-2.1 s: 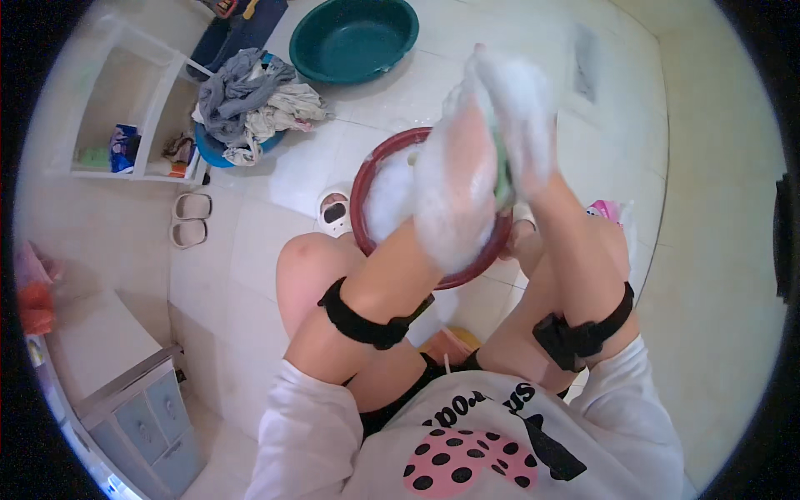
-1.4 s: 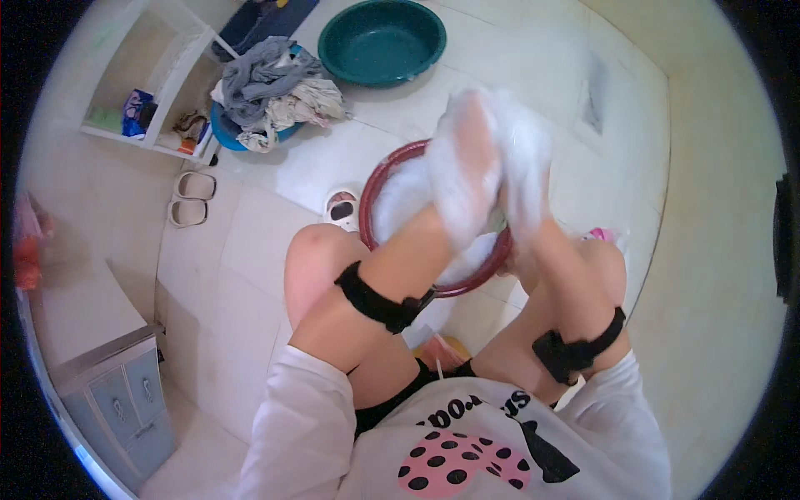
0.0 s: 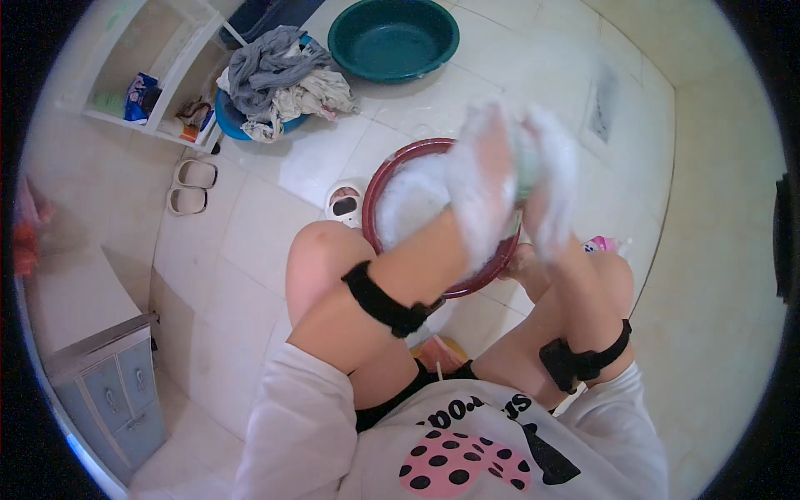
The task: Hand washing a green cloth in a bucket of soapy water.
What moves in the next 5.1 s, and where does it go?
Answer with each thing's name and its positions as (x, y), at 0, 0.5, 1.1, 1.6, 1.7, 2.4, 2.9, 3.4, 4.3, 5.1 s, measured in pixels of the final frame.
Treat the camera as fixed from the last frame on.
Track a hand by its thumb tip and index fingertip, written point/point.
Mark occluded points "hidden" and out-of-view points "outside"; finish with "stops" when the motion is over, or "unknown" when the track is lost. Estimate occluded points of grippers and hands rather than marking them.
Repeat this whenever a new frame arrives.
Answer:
green and yellow cloth: (524, 172) (501, 187) (448, 125) (492, 185) (496, 181) (493, 174) (506, 198) (517, 195) (490, 161) (535, 142)
left hand: (504, 135)/(508, 121) (497, 180)/(485, 124) outside/(487, 18) (512, 193)/(530, 118) (526, 203)/(542, 117) (530, 169)/(544, 120) (564, 204)/(576, 152) (540, 214)/(565, 177) (532, 143)/(533, 92) (508, 189)/(500, 147)
right hand: (510, 135)/(512, 123) (492, 144)/(488, 133) (452, 165)/(475, 97) (477, 156)/(473, 131) (496, 142)/(482, 129) (475, 192)/(461, 162) (490, 209)/(471, 177) (488, 219)/(465, 190) (455, 191)/(443, 171) (494, 139)/(501, 86)

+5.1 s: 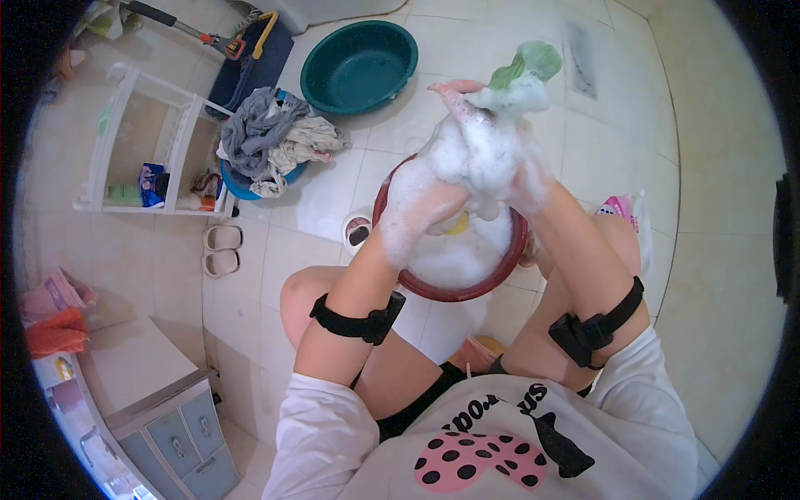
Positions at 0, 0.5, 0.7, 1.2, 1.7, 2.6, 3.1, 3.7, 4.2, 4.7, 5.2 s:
green and yellow cloth: (494, 131) (494, 138) (510, 136) (520, 140) (515, 137) (501, 132) (487, 116) (442, 120) (444, 133) (460, 136) (471, 160)
left hand: (483, 183)/(469, 145) (462, 196)/(464, 180) (489, 216)/(497, 194) (481, 192)/(489, 159) (473, 182)/(479, 155) (442, 110)/(473, 117) (439, 127)/(477, 116) (393, 97)/(420, 72) (391, 118)/(422, 98) (434, 111)/(451, 88) (437, 135)/(476, 125)
right hand: (450, 142)/(437, 92) (465, 125)/(463, 67) (502, 96)/(489, 56) (545, 93)/(512, 67) (568, 55)/(550, 69) (608, 50)/(588, 65) (541, 64)/(532, 73) (498, 75)/(511, 59) (444, 218)/(430, 175) (457, 189)/(444, 177) (476, 170)/(459, 159)

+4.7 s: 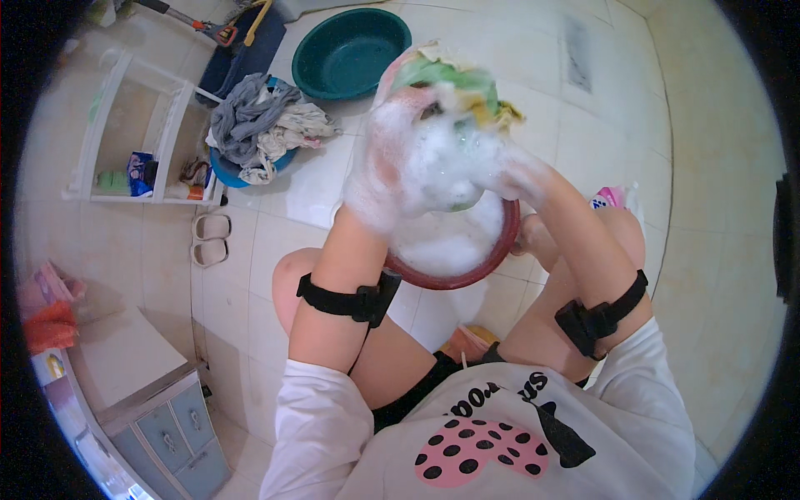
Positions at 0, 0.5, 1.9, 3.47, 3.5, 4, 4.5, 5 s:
green and yellow cloth: (452, 119) (464, 142) (442, 130) (471, 173) (471, 173) (459, 144) (436, 126) (461, 146)
left hand: (427, 92)/(444, 71) (430, 116)/(469, 108) (459, 140)/(459, 109) (482, 161)/(525, 107) (483, 154)/(518, 101) (457, 112)/(452, 101) (415, 75)/(444, 54) (444, 83)/(515, 68)
right hand: (449, 173)/(435, 161) (468, 154)/(451, 143) (470, 183)/(450, 184) (459, 212)/(433, 188) (459, 210)/(434, 187) (453, 182)/(435, 164) (432, 183)/(420, 175) (486, 202)/(428, 200)

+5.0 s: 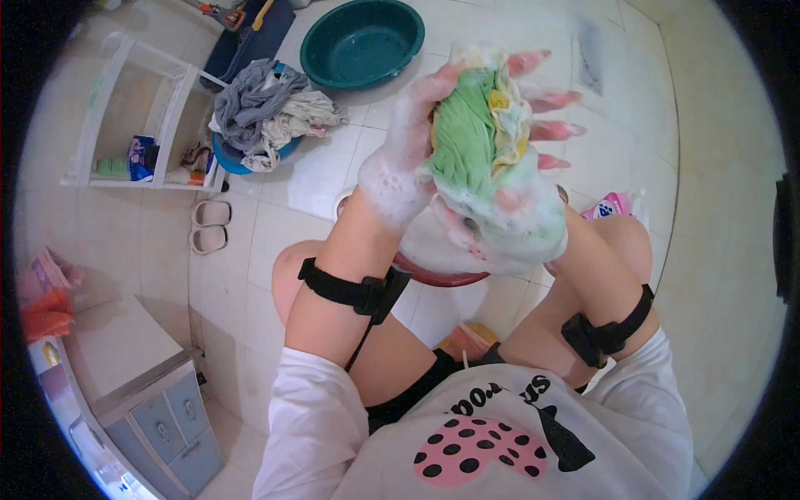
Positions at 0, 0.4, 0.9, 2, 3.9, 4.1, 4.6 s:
green and yellow cloth: (481, 144) (458, 143) (431, 117) (421, 128) (451, 155) (456, 142) (445, 133)
left hand: (469, 77)/(541, 68) (483, 94)/(485, 76) (430, 101)/(434, 83) (381, 60)/(394, 65) (448, 61)/(480, 57) (463, 89)/(469, 69) (448, 74)/(437, 40)
right hand: (504, 204)/(443, 198) (451, 194)/(440, 185) (440, 171)/(445, 140) (454, 154)/(453, 145) (440, 213)/(409, 180) (425, 191)/(427, 150) (433, 174)/(430, 145)

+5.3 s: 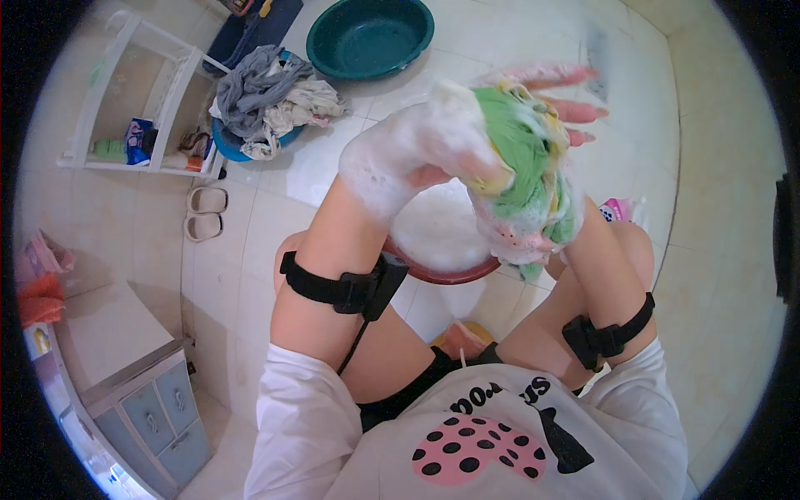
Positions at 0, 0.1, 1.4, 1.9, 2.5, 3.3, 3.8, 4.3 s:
green and yellow cloth: (522, 160) (527, 162) (454, 108) (460, 113) (499, 174) (451, 109) (423, 116) (435, 107)
left hand: (472, 100)/(502, 92) (535, 177)/(571, 118) (436, 79)/(431, 53) (435, 29)/(472, 31) (523, 131)/(561, 105) (445, 66)/(451, 46) (376, 36)/(391, 23) (399, 35)/(407, 24)
right hand: (518, 144)/(482, 139) (524, 131)/(482, 139) (441, 151)/(454, 126) (432, 161)/(430, 138) (476, 204)/(460, 174) (445, 139)/(455, 105) (416, 149)/(426, 136) (447, 158)/(443, 154)

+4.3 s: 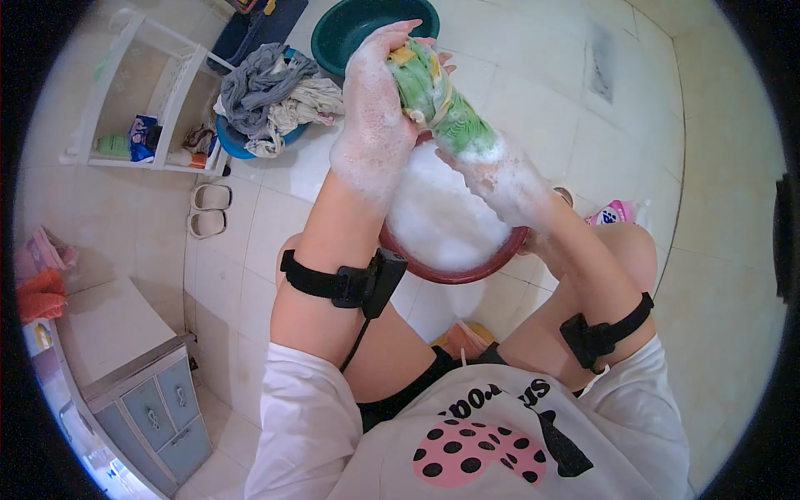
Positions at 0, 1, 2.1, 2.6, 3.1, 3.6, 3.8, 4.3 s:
green and yellow cloth: (440, 106) (448, 103) (475, 122) (456, 131) (433, 102) (441, 114) (458, 143) (465, 130)
left hand: (404, 34)/(412, 22) (389, 27)/(400, 15) (440, 54)/(459, 46) (397, 43)/(424, 42) (341, 46)/(367, 40) (331, 57)/(339, 42) (357, 27)/(382, 19) (425, 31)/(419, 13)
right hand: (452, 158)/(448, 154) (503, 125)/(482, 110) (543, 75)/(525, 92) (446, 121)/(451, 119) (528, 82)/(513, 73) (572, 82)/(542, 78) (442, 192)/(439, 140) (445, 188)/(440, 152)

